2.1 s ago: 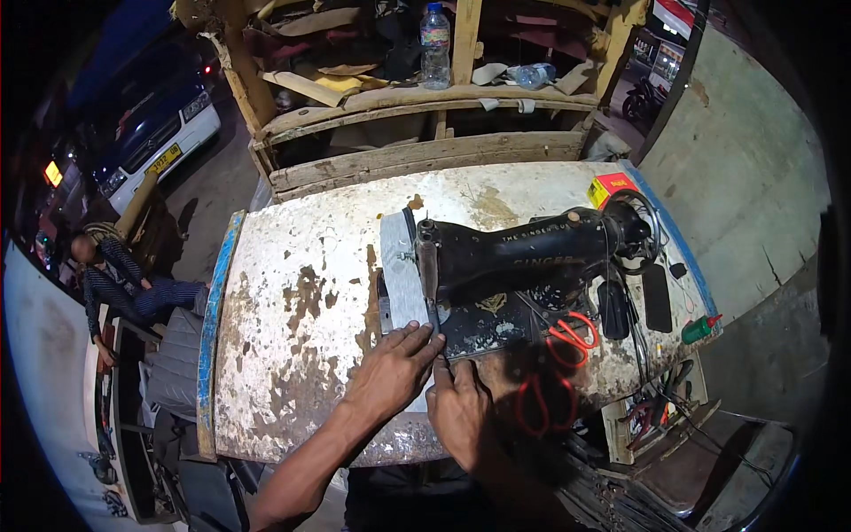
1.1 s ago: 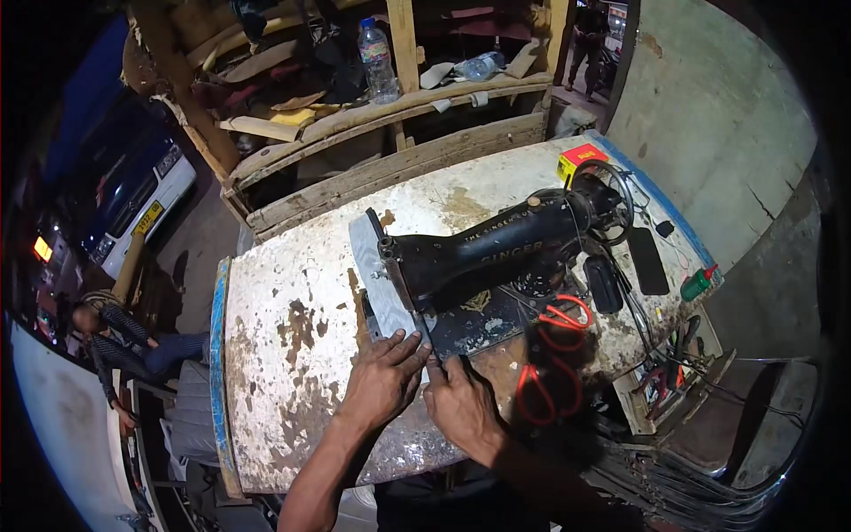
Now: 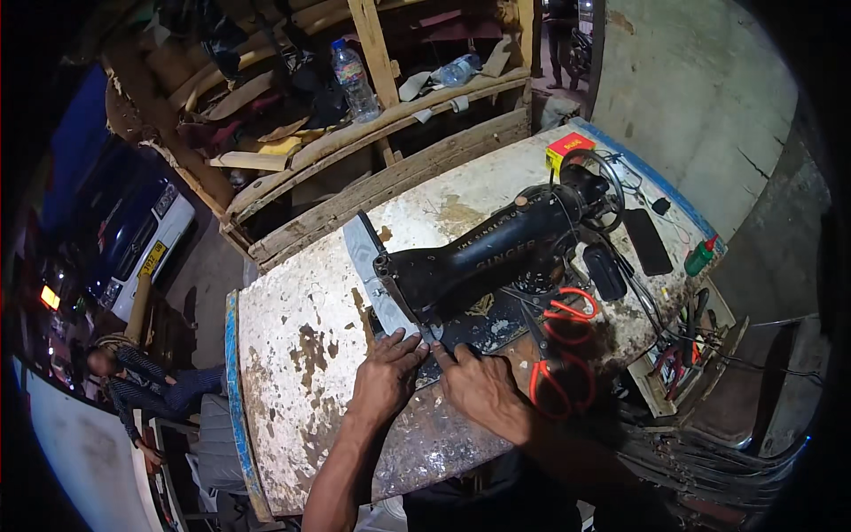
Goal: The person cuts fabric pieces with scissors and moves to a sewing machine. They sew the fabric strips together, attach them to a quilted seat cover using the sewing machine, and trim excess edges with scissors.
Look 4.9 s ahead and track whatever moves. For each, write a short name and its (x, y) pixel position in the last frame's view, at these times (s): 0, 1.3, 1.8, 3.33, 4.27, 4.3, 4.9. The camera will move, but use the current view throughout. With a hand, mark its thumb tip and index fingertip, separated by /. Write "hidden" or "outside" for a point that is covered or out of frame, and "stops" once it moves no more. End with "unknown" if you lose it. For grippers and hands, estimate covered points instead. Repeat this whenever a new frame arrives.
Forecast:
gray vinyl strip with piping: (383, 303) (316, 368) (327, 461) (294, 486) (386, 440) (386, 439) (388, 387)
large orange-handled scissors: (556, 367) (556, 367) (545, 374) (452, 477) (419, 519) (418, 514) (489, 458)
left hand: (413, 368)/(426, 346) (345, 365)/(340, 359) (296, 473)/(286, 479) (325, 506)/(334, 502) (447, 496)/(436, 470) (444, 501)/(435, 474) (448, 438)/(425, 414)
right hand: (449, 373)/(443, 345) (446, 247)/(435, 247) (562, 382)/(570, 365) (457, 456)/(459, 440) (462, 493)/(456, 474) (462, 492)/(457, 473) (523, 436)/(506, 431)

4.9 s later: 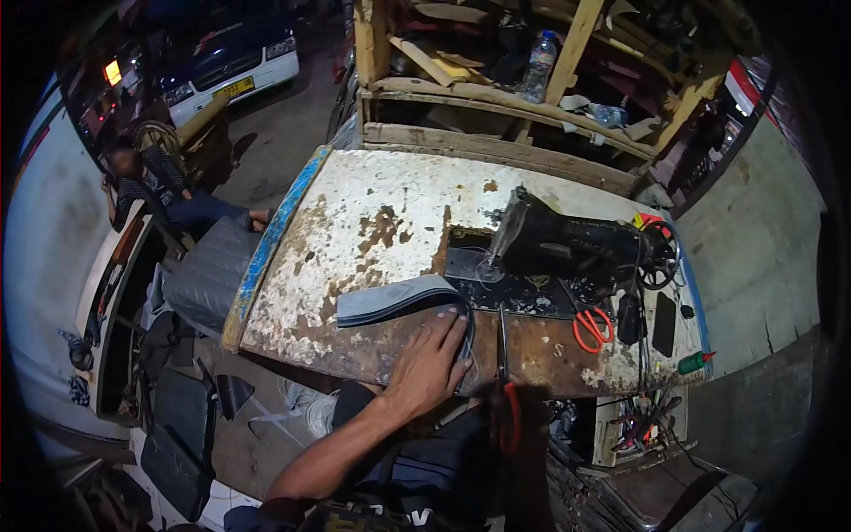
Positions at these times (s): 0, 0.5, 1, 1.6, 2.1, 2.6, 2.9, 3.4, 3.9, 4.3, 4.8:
gray vinyl strip with piping: (428, 295) (435, 314) (459, 316) (458, 324) (460, 321) (447, 325) (454, 326) (447, 333) (436, 348) (437, 346) (429, 353)
large orange-handled scissors: (507, 383) (484, 385) (483, 392) (481, 393) (480, 394) (469, 393) (476, 393) (471, 395) (464, 386) (430, 433) (403, 469)
left hand: (461, 360)/(458, 329) (446, 384)/(440, 354) (439, 372)/(431, 370) (415, 390)/(420, 376) (442, 400)/(432, 377) (422, 424)/(419, 421) (427, 428)/(417, 406) (400, 448)/(396, 441) (301, 402)/(303, 424) (368, 411)/(365, 405) (355, 431)/(357, 434)
right hand: (516, 396)/(501, 386) (469, 406)/(477, 390) (468, 406)/(484, 394) (466, 406)/(480, 398) (467, 405)/(480, 402) (466, 407)/(483, 389) (468, 407)/(479, 393) (471, 404)/(486, 392) (462, 397)/(472, 388) (438, 450)/(449, 440) (402, 490)/(419, 479)

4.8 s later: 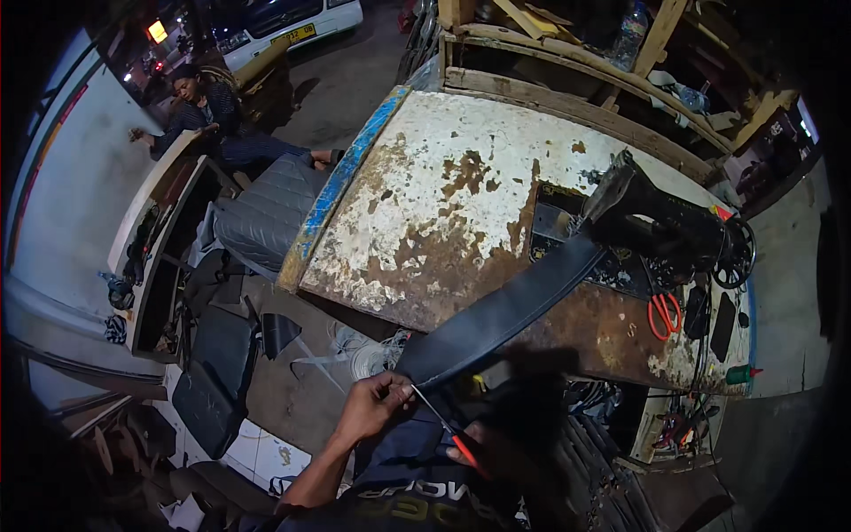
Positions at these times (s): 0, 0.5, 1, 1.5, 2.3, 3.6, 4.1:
gray vinyl strip with piping: (503, 314) (514, 308) (505, 311) (416, 373) (459, 207) (472, 325) (481, 313)
large orange-handled scissors: (449, 432) (447, 423) (626, 317) (621, 303) stops
left hand: (409, 388)/(410, 391) (399, 390)/(400, 392) (416, 374)/(415, 367) (364, 432)/(372, 425) (284, 402)/(284, 400) (182, 150)/(180, 149) (330, 279)/(306, 254)
right hand: (446, 455)/(463, 445) (443, 447)/(447, 435) (604, 346)/(633, 325) (441, 391)/(415, 374) (425, 224)/(441, 217) (483, 323)/(478, 311) (486, 312)/(491, 313)

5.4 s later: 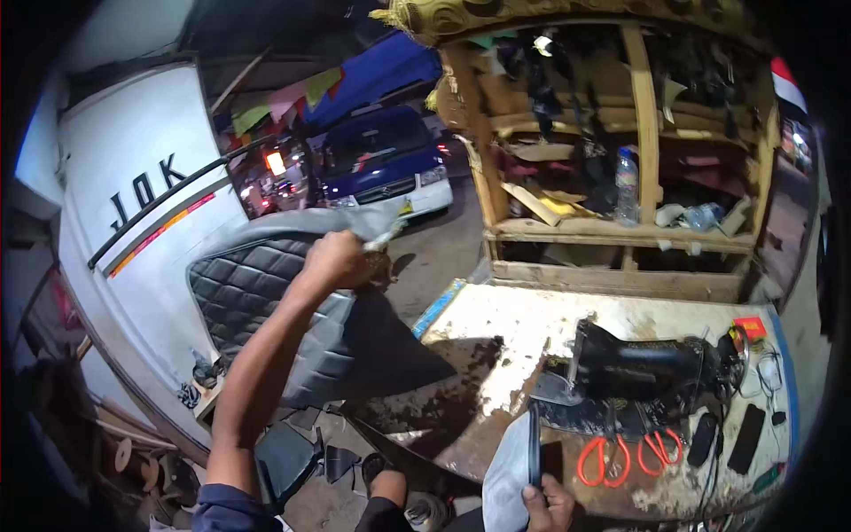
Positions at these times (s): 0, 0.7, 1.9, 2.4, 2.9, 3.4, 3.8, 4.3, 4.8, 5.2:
gray vinyl strip with piping: (511, 476) (576, 526) (544, 455) (544, 465) (424, 412) (489, 394) (481, 351) (411, 412) (378, 427) (372, 424)
gray quilted seat cover: (306, 319) (461, 359) (445, 383) (445, 383) (461, 391) (464, 399) (473, 407) (408, 387) (396, 395) (396, 393)
left hand: (375, 260)/(356, 261) (488, 401)/(484, 377) (457, 484)/(479, 457) (467, 464)/(486, 427) (394, 381)/(398, 370) (520, 344)/(522, 337) (531, 340)/(540, 326) (457, 375)/(459, 363) (435, 409)/(442, 395) (425, 417)/(436, 394)
right hand: (525, 487)/(520, 484) outside/(587, 527) (547, 463)/(580, 443) (531, 480)/(553, 463) (468, 493)/(475, 488) (507, 478)/(534, 474) (510, 486)/(534, 482) (454, 392)/(479, 378) (435, 419)/(477, 400) (427, 421)/(468, 403)

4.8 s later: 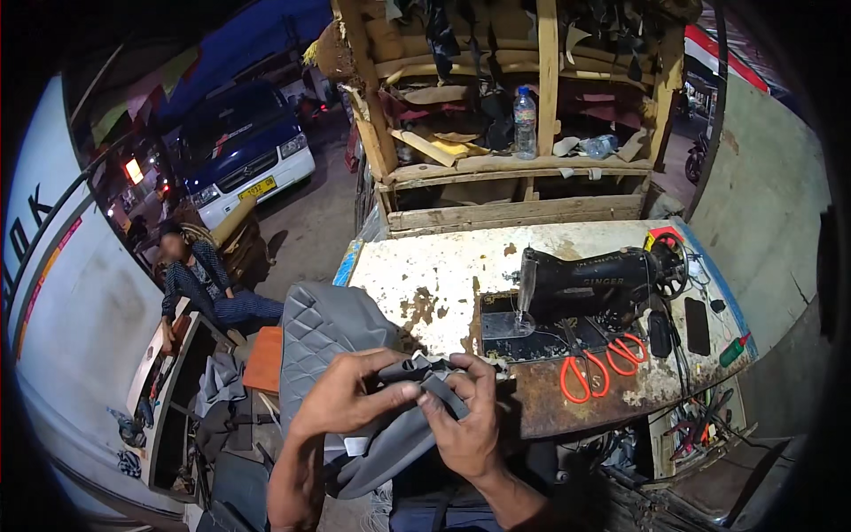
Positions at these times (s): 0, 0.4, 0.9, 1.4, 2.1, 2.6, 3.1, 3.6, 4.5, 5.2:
gray vinyl strip with piping: (359, 432) (351, 432) (305, 426) (263, 416) (233, 418) (239, 424) (239, 423) (277, 422) (463, 355) (436, 385)
large orange-handled scissors: (580, 359) (580, 359) (580, 359) (580, 359) (581, 361) (409, 368) (376, 371) (483, 381) (617, 371) (617, 371)
gray quilted seat cover: (352, 386) (351, 384) (346, 389) (328, 386) (288, 396) (294, 397) (296, 395) (327, 398) (393, 375) (393, 375)
left hand: (415, 386)/(412, 368) (409, 400)/(404, 369) (356, 397)/(351, 371) (291, 386)/(287, 370) (229, 377)/(229, 362) (225, 387)/(235, 374) (237, 383)/(241, 382) (256, 368)/(261, 369) (464, 379)/(457, 370) (402, 356)/(389, 329)
right hand: (419, 397)/(454, 360) (411, 403)/(447, 367) (446, 409)/(485, 361) (415, 382)/(417, 361) (582, 385)/(597, 357) (407, 404)/(430, 362) (381, 401)/(396, 366) (474, 393)/(490, 376) (471, 431)/(479, 395) (450, 417)/(461, 397)

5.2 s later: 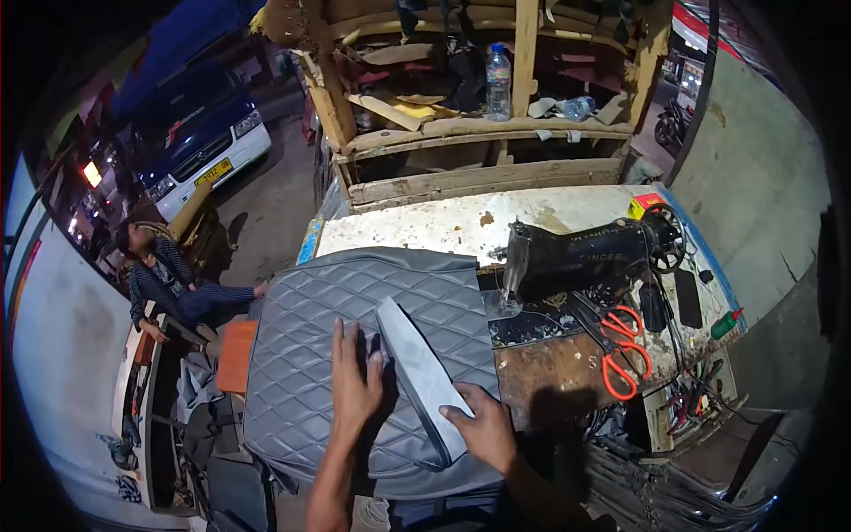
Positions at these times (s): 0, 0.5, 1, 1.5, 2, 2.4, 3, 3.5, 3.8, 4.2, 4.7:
gray vinyl strip with piping: (422, 379) (454, 357) (468, 356) stops
left hand: (381, 353)/(362, 324) (430, 374)/(435, 347) (458, 373)/(480, 360) (459, 373)/(478, 360) (428, 259)/(426, 271) (451, 255)/(425, 265) (451, 285)/(449, 269) (449, 284)/(441, 276) (452, 284)/(438, 278) stops
right hand: (441, 413)/(450, 390) (464, 365)/(484, 347) (486, 395)/(487, 381) (483, 395)/(484, 379) (474, 356)/(470, 334) (472, 361)/(467, 337) (474, 361)/(467, 337) (474, 359)/(466, 336) (469, 359)/(464, 339) (475, 407)/(474, 388) (474, 411)/(473, 395)

